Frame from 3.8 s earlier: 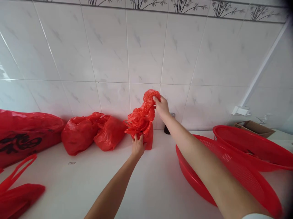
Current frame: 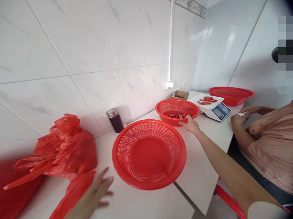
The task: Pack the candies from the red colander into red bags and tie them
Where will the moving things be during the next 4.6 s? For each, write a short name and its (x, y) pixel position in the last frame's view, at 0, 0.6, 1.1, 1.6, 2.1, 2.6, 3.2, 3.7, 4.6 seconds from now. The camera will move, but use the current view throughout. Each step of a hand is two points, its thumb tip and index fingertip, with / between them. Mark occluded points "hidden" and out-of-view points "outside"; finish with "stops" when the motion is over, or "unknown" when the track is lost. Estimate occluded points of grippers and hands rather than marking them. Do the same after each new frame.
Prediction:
red plastic bag: (73, 196) (73, 196) outside outside outside outside outside outside outside
red plastic colander: (178, 112) (166, 107) (138, 170) (128, 161) stops
left hand: (111, 174)/(108, 168) (138, 153)/(138, 148) outside unknown
right hand: (180, 122)/(185, 118) (188, 122)/(191, 117) (168, 182)/(167, 170) outside/(130, 215) outside/(119, 213) outside unknown

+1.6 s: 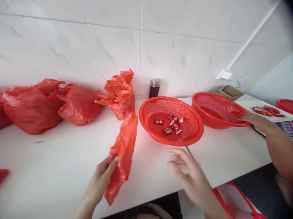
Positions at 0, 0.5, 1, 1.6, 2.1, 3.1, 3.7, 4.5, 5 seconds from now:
red plastic bag: (118, 151) (130, 161) (129, 166) (134, 178) (121, 168) (134, 179) (141, 184) (138, 168) (136, 169)
handful of wrapped candies: (173, 127) (173, 127) (173, 127) (173, 127) (173, 127) (173, 127) (160, 143) (140, 167) (140, 167)
right hand: (170, 163)/(168, 150) (157, 148)/(157, 146) (144, 157)/(147, 149) (144, 191)/(136, 188) (146, 169)/(144, 164) (154, 147)/(146, 139) unknown

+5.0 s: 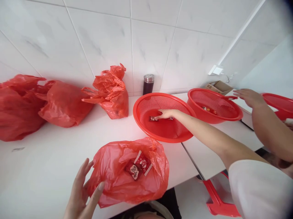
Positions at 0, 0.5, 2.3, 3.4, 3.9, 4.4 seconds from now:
red plastic bag: (130, 172) (130, 171) (113, 179) (117, 178) (122, 184) outside
few dark red wrapped candies: (154, 119) hidden (128, 164) hidden hidden hidden
left hand: (103, 179)/(87, 160) (100, 180)/(83, 160) (41, 212)/(25, 186) (23, 194)/(34, 173) outside/(102, 187) (109, 186)/(111, 168)

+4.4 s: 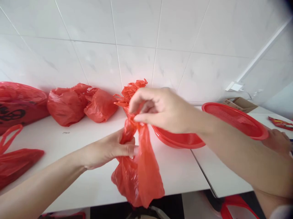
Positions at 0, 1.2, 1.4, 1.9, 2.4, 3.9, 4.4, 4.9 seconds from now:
red plastic bag: hidden (114, 140) (117, 141) (114, 157) (113, 147) (120, 139) (119, 140) (77, 155)
left hand: (141, 149)/(140, 144) (125, 138)/(129, 141) (115, 140)/(119, 141) (109, 145)/(121, 133) (103, 135)/(108, 138) (109, 128)/(109, 133) (105, 135)/(102, 129) (80, 141)/(75, 148)
right hand: (138, 118)/(132, 117) (129, 129)/(125, 128) (125, 122)/(118, 119) (126, 136)/(127, 141) (125, 137)/(129, 133) (135, 129)/(135, 131) (132, 131)/(132, 132) (136, 129)/(138, 126)

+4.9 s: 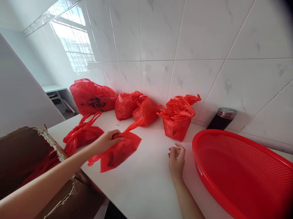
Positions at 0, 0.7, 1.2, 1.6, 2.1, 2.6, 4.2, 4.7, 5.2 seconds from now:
red plastic bag: (119, 150) (91, 141) (91, 141) (91, 141) (91, 141) (91, 141) (91, 141) hidden hidden
red plastic bag: hidden hidden hidden hidden hidden hidden (177, 107) (182, 170) (182, 187)
red plastic colander: hidden hidden hidden hidden hidden (292, 203) (268, 192) stops
red plastic colander: (245, 176) (245, 176) (245, 176) (267, 182) outside outside stops
left hand: (124, 137)/(119, 141) (151, 182)/(157, 174) (190, 166)/(183, 152) (218, 158)/(209, 152) outside/(283, 217) (188, 167)/(189, 169) (167, 154)/(161, 141) (150, 158)/(150, 157) (166, 187)/(163, 188)
right hand: (173, 148)/(175, 145) (165, 171)/(161, 165) unknown

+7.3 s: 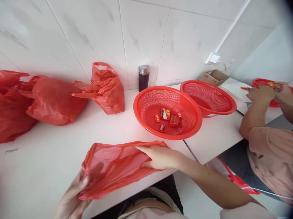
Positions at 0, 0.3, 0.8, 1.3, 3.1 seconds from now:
red plastic bag: (120, 167) (128, 170) (132, 171) (137, 170) (128, 159)
small red wrapped candies: (159, 122) (159, 122) (160, 119) (132, 156) (132, 156)
left hand: (94, 177)/(92, 163) (99, 174)/(97, 162) (101, 172)/(100, 157) (107, 164)/(105, 151) (99, 164)/(97, 153)
right hand: (143, 172)/(131, 148) (146, 146)/(134, 140) (162, 123)/(159, 123) (141, 145)/(135, 137) unknown

